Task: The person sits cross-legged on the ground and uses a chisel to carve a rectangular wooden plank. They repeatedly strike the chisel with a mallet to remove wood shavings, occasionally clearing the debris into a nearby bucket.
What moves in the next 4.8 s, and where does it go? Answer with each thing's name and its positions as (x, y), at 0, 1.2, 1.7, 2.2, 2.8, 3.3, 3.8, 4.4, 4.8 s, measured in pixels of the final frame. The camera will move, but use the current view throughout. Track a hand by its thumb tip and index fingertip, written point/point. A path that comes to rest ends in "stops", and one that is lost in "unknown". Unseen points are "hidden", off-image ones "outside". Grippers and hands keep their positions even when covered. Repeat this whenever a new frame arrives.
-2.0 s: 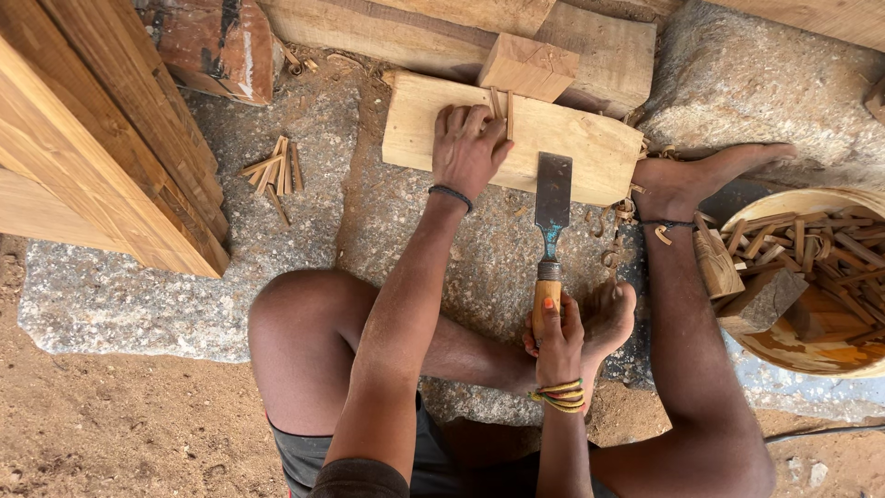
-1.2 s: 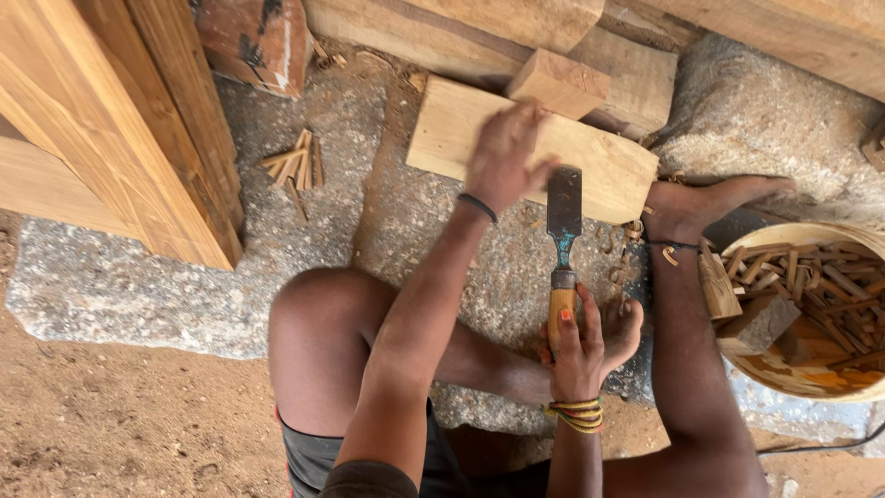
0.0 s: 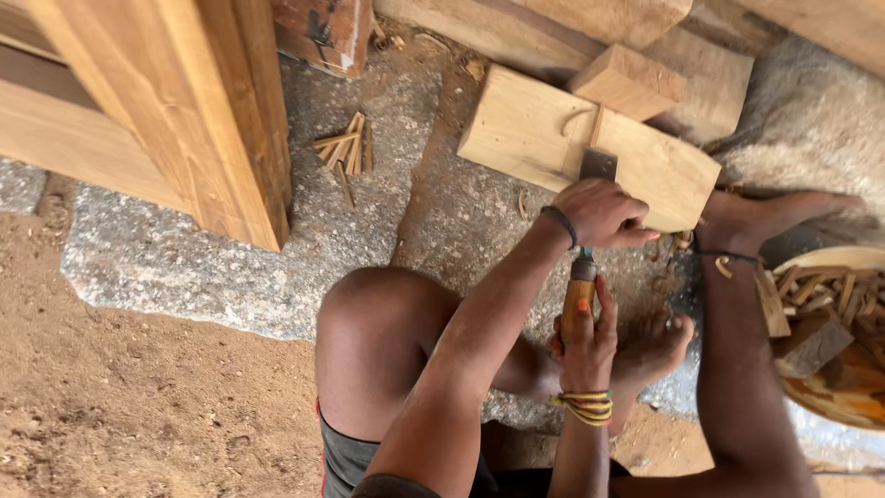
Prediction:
wide chisel with wooden handle: (585, 253) (616, 259) (605, 264) (605, 261) (603, 258) (598, 252) (594, 252) (590, 249) (591, 238)
left hand: (654, 242)/(624, 228) (681, 254)/(657, 241) (668, 252)/(635, 239) (668, 247)/(637, 236) (668, 247)/(638, 234) (665, 241)/(626, 232) (667, 247)/(635, 228) (665, 246)/(632, 227) (665, 237)/(629, 220)
right hand: (587, 301)/(597, 274) (636, 305)/(628, 274) (624, 316)/(610, 297) (621, 311)/(621, 279) (622, 310)/(619, 280) (609, 307)/(601, 284) (594, 301)/(602, 271) (586, 297)/(600, 269) (585, 285)/(602, 259)

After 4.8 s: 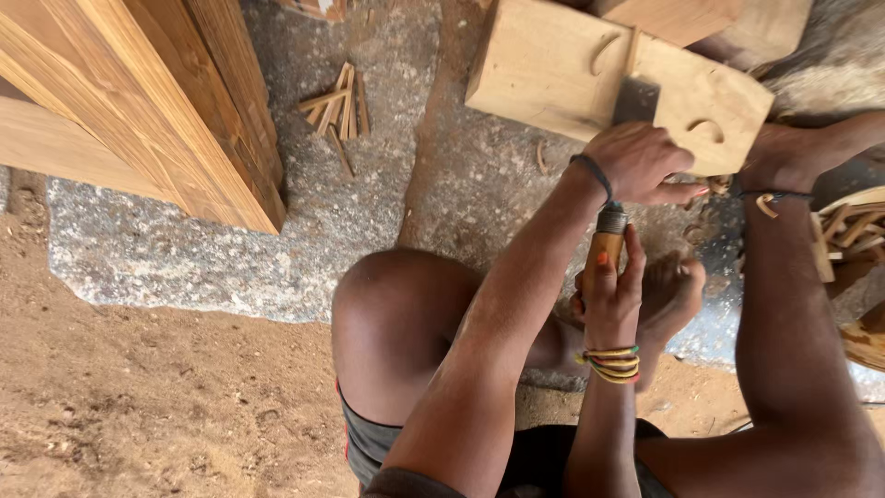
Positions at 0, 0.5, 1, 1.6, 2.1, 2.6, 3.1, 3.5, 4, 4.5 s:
wide chisel with wooden handle: (614, 202) (618, 166) (633, 186) (625, 222) (628, 224) (624, 223) (614, 219) (611, 199) (610, 175) (609, 168)
left hand: (698, 199)/(657, 180) (708, 155)/(665, 139) (720, 174)/(698, 155) (699, 206)/(680, 182) (702, 210)/(668, 197) (700, 199)/(661, 192) (696, 193)/(657, 187) (695, 175)/(654, 170) (692, 155)/(649, 148) (664, 147)/(657, 116)
right hand: (608, 256)/(628, 226) (610, 216)/(627, 191) (642, 231)/(639, 202) (638, 280)/(640, 251) (642, 287)/(641, 257) (637, 283)/(636, 248) (615, 281)/(625, 252) (610, 254)/(622, 227) (609, 228)/(619, 201) (611, 222)/(621, 194)

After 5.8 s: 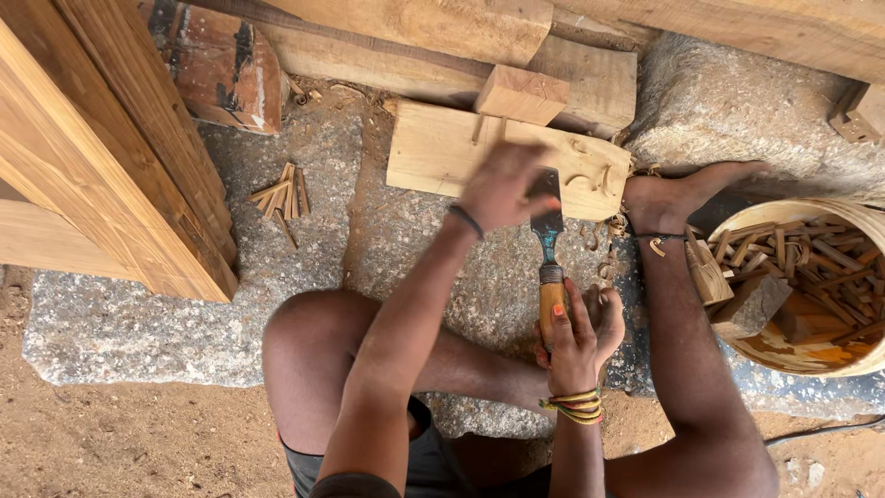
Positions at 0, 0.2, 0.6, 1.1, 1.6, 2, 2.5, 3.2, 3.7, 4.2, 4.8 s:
wide chisel with wooden handle: (549, 261) (547, 261) (538, 256) (532, 251) (530, 246) (530, 245) (532, 243) (526, 220) (515, 218) (539, 255) (548, 261)
left hand: (558, 204)/(553, 150) (592, 258)/(585, 228) (586, 247)/(561, 232) (585, 233)/(555, 226) (585, 233)/(556, 224) (585, 232)/(557, 223) (590, 230)/(555, 222) (583, 206)/(553, 199) (555, 194)/(547, 177) (509, 170)/(497, 142) (518, 166)/(496, 120)
right hand: (558, 304)/(565, 284) (560, 307)/(558, 285) (557, 304)/(555, 282) (548, 297)/(548, 271) (536, 291)/(542, 266) (534, 289)/(542, 263) (532, 288)/(544, 262) (526, 262)/(540, 237) (520, 255)/(525, 234) (532, 303)/(542, 281) (555, 311)/(580, 288)

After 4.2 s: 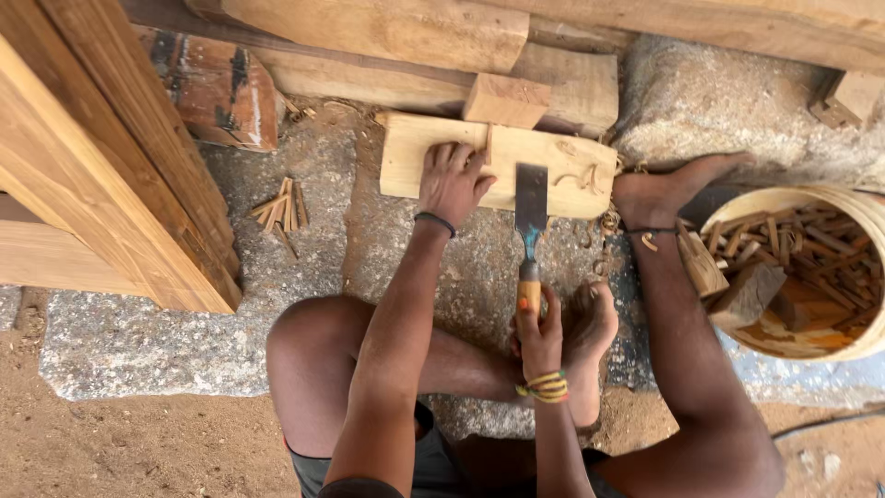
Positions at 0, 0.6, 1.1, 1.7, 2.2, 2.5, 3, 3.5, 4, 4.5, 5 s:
wide chisel with wooden handle: (530, 257) (540, 262) (523, 257) (513, 252) (512, 229) (508, 218) (502, 218) (537, 256) (527, 250) stops
thin wooden peg: (488, 144) (486, 144) (493, 137) (493, 137) (493, 137) (493, 137) (493, 137) (493, 137) (492, 150) (315, 157) (299, 191)
left hand: (495, 178)/(482, 153) (503, 174)/(479, 133) (575, 242)/(552, 232) (566, 219)/(541, 223) (568, 197)/(545, 204) (565, 183)/(543, 191) (543, 196)/(526, 192) (499, 173)/(474, 148) (472, 158)/(474, 149) (305, 173)/(293, 168) (290, 192)/(277, 191)
right hand: (526, 303)/(535, 283) (549, 310)/(573, 287) (535, 302)/(539, 275) (517, 302)/(531, 272) (509, 271)/(526, 248) (500, 255)/(518, 230) (513, 257)/(518, 233) (537, 301)/(540, 290) (525, 296)/(527, 283) (530, 288)/(524, 288) (526, 288)/(523, 286)

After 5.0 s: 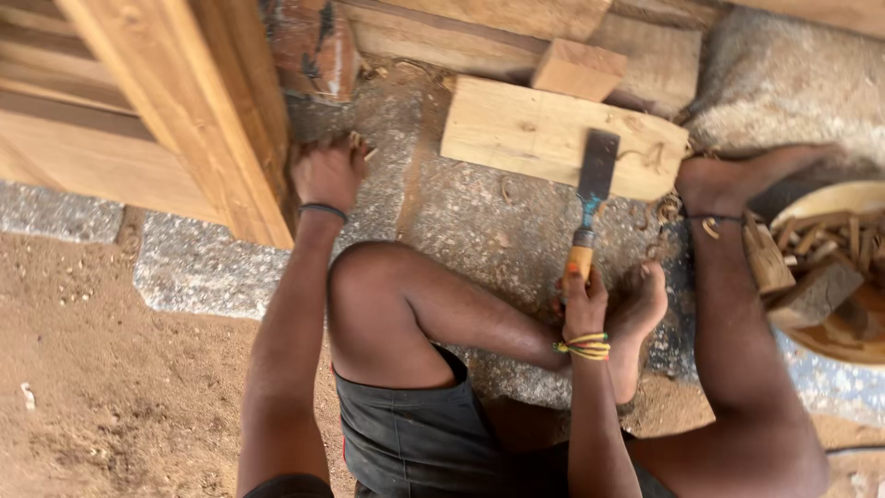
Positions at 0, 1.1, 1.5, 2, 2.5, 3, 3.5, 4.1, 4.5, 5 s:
wide chisel with wooden handle: (585, 227) (571, 223) (572, 218) (567, 222) (571, 234) (570, 232) (582, 231) (581, 231) (585, 233) (587, 237)
thin wooden peg: (368, 155) (363, 173) stops
thin wooden peg: hidden hidden hidden hidden (620, 151) (542, 137) (547, 137) (554, 136) (564, 124) (568, 121)
left hand: (361, 152)/(350, 150) (794, 204)/(814, 197) (774, 192)/(768, 191) (787, 191)/(785, 179) (592, 146)/(593, 140) (520, 127)/(531, 122) (568, 160)/(552, 114) (539, 171)/(552, 110) (554, 156)/(548, 127) (564, 171)/(560, 110)
right hand: (575, 267)/(572, 266) (545, 279)/(554, 258) (545, 287)/(554, 266) (542, 287)/(553, 266) (552, 278)/(556, 271) (557, 277)/(561, 266) (565, 273)/(565, 272) (563, 274)/(565, 270) (571, 274)/(568, 273) (576, 286)/(580, 271)

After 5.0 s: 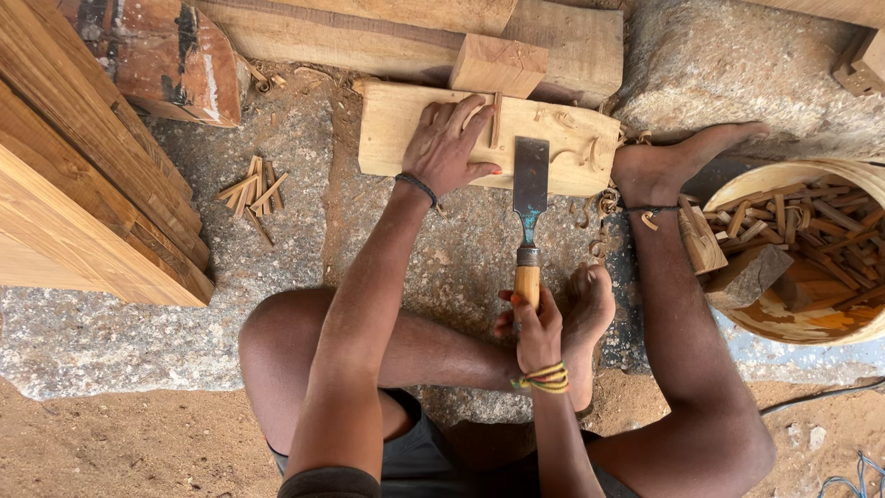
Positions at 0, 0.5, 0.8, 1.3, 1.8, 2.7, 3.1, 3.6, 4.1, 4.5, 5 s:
wide chisel with wooden handle: (528, 243) (530, 257) (526, 256) (525, 253) (517, 239) (508, 206) (525, 206) (533, 249) (532, 248) (540, 260) (537, 260)
left hand: (498, 173)/(487, 106) (578, 267)/(549, 250) (577, 258)/(546, 247) (575, 248)/(548, 235) (580, 225)/(558, 213) (572, 195)/(545, 181) (526, 166)/(518, 144) (504, 168)/(500, 139) (509, 163)/(505, 130) (532, 172)/(511, 108) (591, 249)/(573, 229)
right hand: (521, 298)/(524, 279) (541, 313)/(544, 290) (537, 308)/(541, 277) (541, 302)/(544, 278) (516, 289)/(531, 257) (504, 254)/(523, 227) (528, 256)/(537, 229) (530, 295)/(546, 268) (531, 296)/(547, 270) (539, 310)/(553, 283) (543, 317)/(560, 284)

